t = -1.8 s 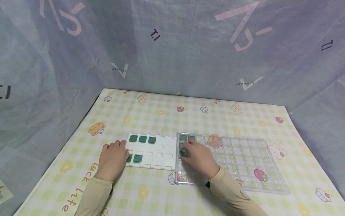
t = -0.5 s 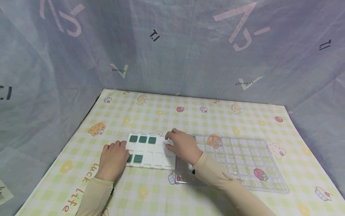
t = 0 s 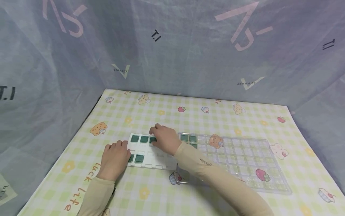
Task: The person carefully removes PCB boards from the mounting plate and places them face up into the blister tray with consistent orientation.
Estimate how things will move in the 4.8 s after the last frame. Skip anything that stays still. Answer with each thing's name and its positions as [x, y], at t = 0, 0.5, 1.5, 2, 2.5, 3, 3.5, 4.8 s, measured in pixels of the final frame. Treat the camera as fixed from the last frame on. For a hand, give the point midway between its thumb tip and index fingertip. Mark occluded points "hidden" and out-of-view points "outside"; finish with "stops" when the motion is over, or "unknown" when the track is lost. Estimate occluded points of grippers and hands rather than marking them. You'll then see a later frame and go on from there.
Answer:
small green square PCB: [153, 140] [152, 140] [154, 139] [159, 144] [170, 149] [184, 154] [195, 154] [193, 154]
right hand: [151, 139] [152, 141] [154, 139] [159, 145] [170, 151] [182, 157] [193, 156] [190, 155]

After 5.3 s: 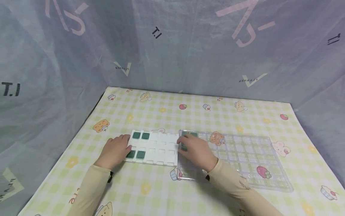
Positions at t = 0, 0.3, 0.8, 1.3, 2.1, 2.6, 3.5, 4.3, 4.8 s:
small green square PCB: [146, 136] [146, 136] [146, 136] [145, 136] [145, 136] [150, 137] [196, 133] [203, 136] [202, 136]
right hand: [179, 148] [166, 144] [148, 136] [147, 137] [147, 138] [152, 138] [198, 134] [205, 138] [205, 138]

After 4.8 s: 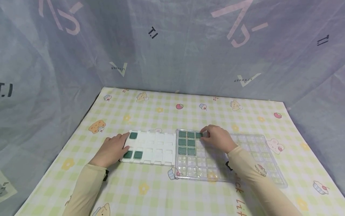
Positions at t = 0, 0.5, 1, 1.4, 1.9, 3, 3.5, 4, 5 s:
small green square PCB: [138, 155] [138, 155] [138, 155] [138, 155] [138, 155] [138, 154] [145, 153] [168, 148] [200, 143]
right hand: [202, 137] [197, 136] [161, 145] [142, 152] [139, 156] [140, 155] [148, 154] [170, 149] [202, 144]

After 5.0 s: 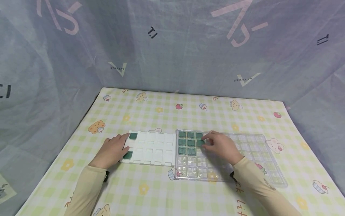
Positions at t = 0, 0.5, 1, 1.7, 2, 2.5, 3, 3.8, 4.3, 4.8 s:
right hand: [203, 144] [203, 145] [202, 143] [202, 144] [201, 144] [186, 140] [156, 138] [135, 137] stops

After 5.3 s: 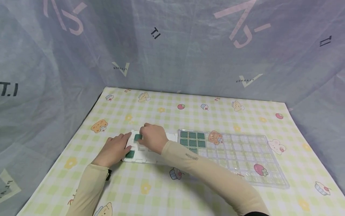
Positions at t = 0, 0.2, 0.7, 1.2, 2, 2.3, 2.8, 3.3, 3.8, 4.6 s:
small green square PCB: [138, 138] [142, 139] [156, 145] [185, 150] [203, 152] stops
right hand: [140, 139] [143, 139] [159, 145] [183, 153] [206, 153] [206, 153] [205, 153] [203, 153] [181, 152] [137, 158]

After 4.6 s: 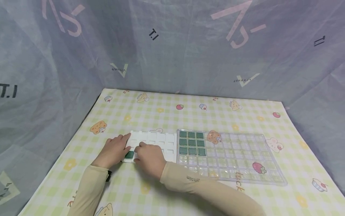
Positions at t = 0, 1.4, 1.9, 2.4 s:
small green square PCB: [129, 155] [129, 154] [137, 154] [156, 159]
right hand: [136, 158] [132, 157] [141, 157] [157, 160]

